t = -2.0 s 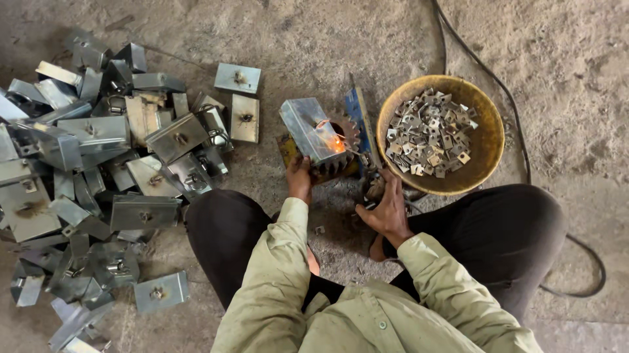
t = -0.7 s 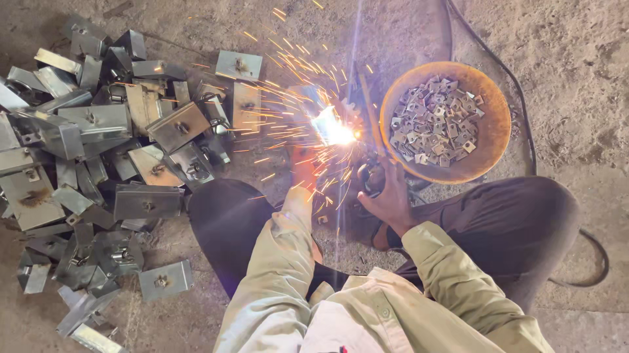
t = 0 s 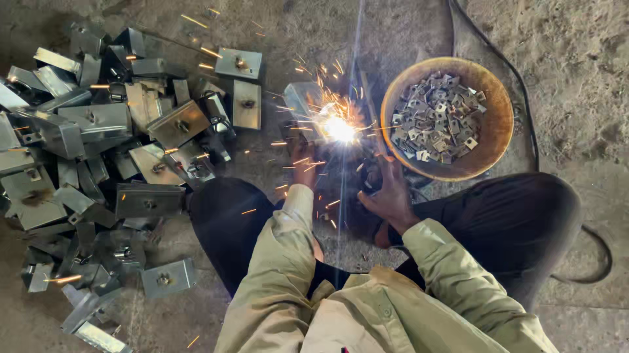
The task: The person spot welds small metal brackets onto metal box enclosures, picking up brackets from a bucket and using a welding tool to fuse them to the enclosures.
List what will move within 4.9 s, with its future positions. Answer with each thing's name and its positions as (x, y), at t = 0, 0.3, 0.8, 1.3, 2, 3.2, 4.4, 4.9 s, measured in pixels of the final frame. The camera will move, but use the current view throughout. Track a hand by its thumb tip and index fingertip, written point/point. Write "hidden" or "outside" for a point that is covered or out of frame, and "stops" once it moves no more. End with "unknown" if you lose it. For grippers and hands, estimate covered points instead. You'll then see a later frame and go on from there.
galvanized metal box enclosure: (312, 108) (311, 110) (320, 117) (327, 125) (337, 132) stops
black welding electrode holder: (371, 175) (373, 173) (436, 122) (442, 117) (458, 118) (481, 121) (394, 144) (382, 157)
small metal bracket: hidden hidden hidden hidden hidden hidden (299, 171) (312, 161)
left hand: (312, 145)/(315, 148) (312, 144)/(312, 142) (317, 144)/(318, 141) (351, 145)/(353, 146) (332, 141)/(332, 147) (395, 151)/(396, 145) (293, 174)/(289, 170) (315, 165)/(315, 166)
right hand: (360, 192)/(380, 154) (361, 190)/(378, 154) (420, 134)/(464, 96) (433, 126)/(467, 97) (451, 124)/(483, 103) (475, 128)/(504, 109) (381, 156)/(411, 130) (364, 172)/(390, 139)

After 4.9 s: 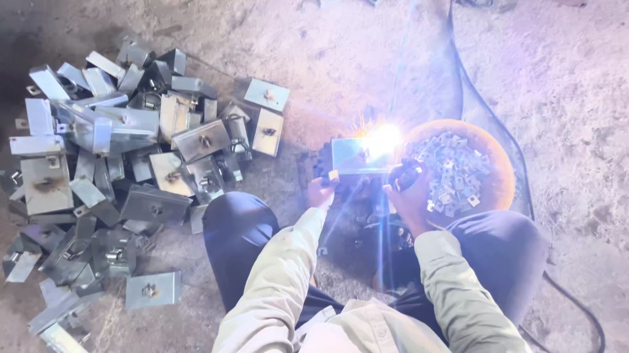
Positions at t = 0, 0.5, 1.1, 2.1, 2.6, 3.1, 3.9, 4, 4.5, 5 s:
black welding electrode holder: (403, 176) (397, 196) (375, 207) (367, 202) (367, 204) (406, 182) (416, 178) (415, 181) (429, 187) (448, 190)
left hand: (336, 179)/(334, 180) (342, 179)/(343, 181) (338, 176)/(338, 176) (336, 179)/(328, 182) (337, 179)/(327, 180) (336, 179)/(335, 186) (336, 138)/(333, 139) (334, 142)/(332, 144) (368, 169)/(371, 160) (373, 139)/(365, 123)
right hand: (385, 187)/(412, 161) (380, 207)/(408, 184) (358, 216)/(382, 190) (354, 214)/(374, 185) (354, 215)/(367, 186) (392, 191)/(412, 171) (401, 190)/(424, 171) (404, 189)/(423, 171) (432, 179)/(451, 174) (453, 182)/(470, 178)

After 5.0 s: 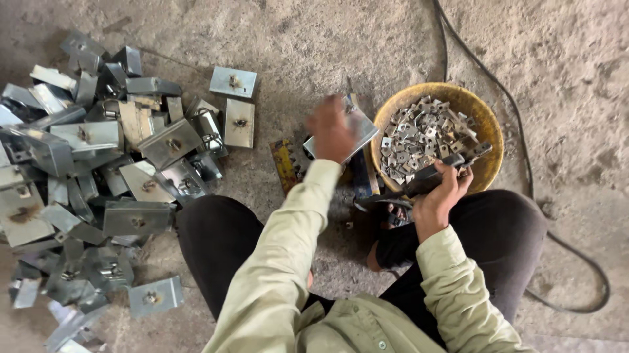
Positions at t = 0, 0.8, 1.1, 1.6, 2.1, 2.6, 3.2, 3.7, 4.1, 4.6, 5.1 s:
galvanized metal box enclosure: (346, 130) (367, 128) (313, 144) (312, 134) (315, 136) (317, 135) (318, 137) (319, 137) (327, 139) (309, 143) (269, 13)
black welding electrode holder: (437, 172) (417, 169) (387, 175) (375, 188) (377, 189) (376, 186) (374, 187) (373, 188) (382, 189) (402, 171) (403, 194)
left hand: (354, 121)/(342, 103) (357, 147)/(358, 141) (319, 166)/(317, 159) (315, 163)/(311, 155) (316, 162)/(315, 157) (315, 163)/(309, 155) (317, 166)/(314, 158) (316, 166)/(313, 157) (316, 165)/(312, 154) (319, 169)/(314, 161) (257, 43)/(223, 8)
right hand: (441, 164)/(461, 156) (413, 169)/(445, 152) (371, 185)/(403, 158) (360, 201)/(387, 166) (362, 201)/(387, 168) (360, 199)/(385, 164) (362, 201)/(387, 168) (360, 202)/(384, 170) (368, 201)/(388, 175) (389, 177)/(418, 161) (402, 185)/(425, 167)

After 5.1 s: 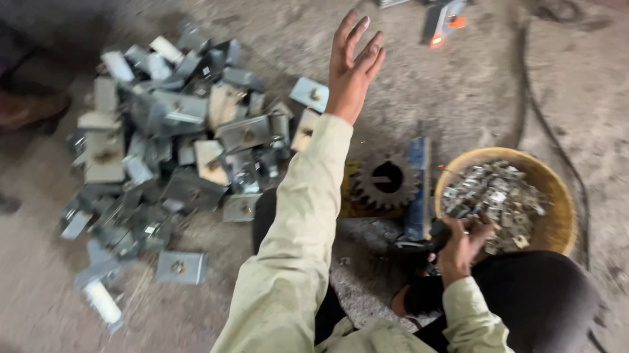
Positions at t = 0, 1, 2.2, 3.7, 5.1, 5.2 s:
galvanized metal box enclosure: hidden hidden (356, 137) (401, 162) stops
black welding electrode holder: (447, 228) (424, 213) (456, 211) (489, 200) (424, 201) (424, 200)
left hand: (372, 51)/(353, 16) (280, 269)/(253, 264) (322, 126)/(329, 128) (444, 214)/(445, 209) (365, 181)/(368, 175) (365, 180)/(365, 174)
right hand: (449, 219)/(476, 210) (424, 208)/(432, 196) (453, 207)/(476, 197) (469, 206)/(509, 193) (409, 204)/(435, 193) (409, 203)/(438, 193)

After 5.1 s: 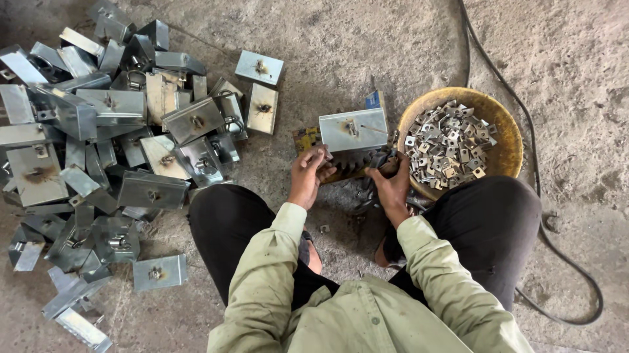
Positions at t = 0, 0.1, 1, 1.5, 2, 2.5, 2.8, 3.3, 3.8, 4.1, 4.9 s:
black welding electrode holder: (382, 162) (383, 161) (382, 159) (377, 160) (371, 182) (363, 183) (361, 184) (357, 181) (355, 180) (354, 178) (396, 160)
left hand: (321, 154)/(323, 148) (320, 153)/(320, 147) (321, 152)/(322, 157) (324, 153)/(326, 157) (326, 156)/(325, 158) (326, 156)/(326, 158) (325, 156)/(325, 158) (327, 158)/(323, 161) (328, 159)/(322, 168) (326, 156)/(323, 159) (314, 114)/(311, 113)
right hand: (368, 168)/(392, 151) (369, 167)/(395, 151) (370, 165)/(384, 152) (363, 170)/(377, 150) (355, 192)/(380, 165) (346, 195)/(368, 168) (346, 196)/(368, 169) (344, 194)/(364, 167) (344, 194)/(361, 165) (344, 193)/(362, 162) (379, 168)/(408, 153)

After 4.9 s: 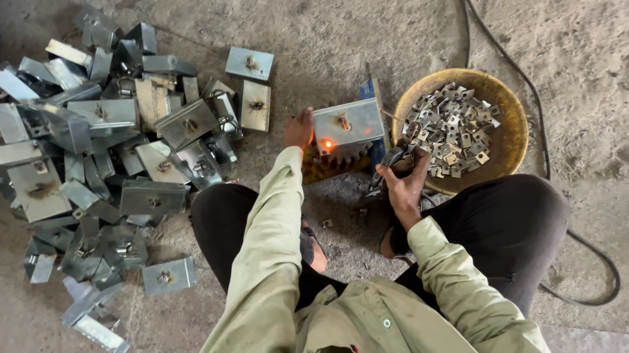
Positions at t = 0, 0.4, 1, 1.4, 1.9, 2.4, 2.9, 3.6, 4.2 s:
galvanized metal box enclosure: (347, 124) (342, 137) (332, 120) (333, 115) (335, 112) (332, 111) (331, 109) (330, 117) (333, 131)
black welding electrode holder: (396, 157) (406, 156) (399, 156) (381, 163) (378, 164) (377, 164) (377, 164) (407, 149) (406, 165)
left hand: (310, 110)/(307, 109) (314, 154)/(321, 158) (317, 149)/(316, 140) (323, 145)/(320, 138) (326, 145)/(322, 139) (325, 143)/(322, 139) (325, 145)/(325, 144) (325, 145)/(324, 145) (320, 153)/(306, 146)
right hand: (378, 166)/(408, 149) (396, 156)/(424, 145) (376, 166)/(408, 146) (365, 175)/(392, 148) (365, 176)/(383, 150) (363, 177)/(385, 150) (364, 178)/(385, 152) (389, 155)/(416, 140) (406, 155)/(437, 140)

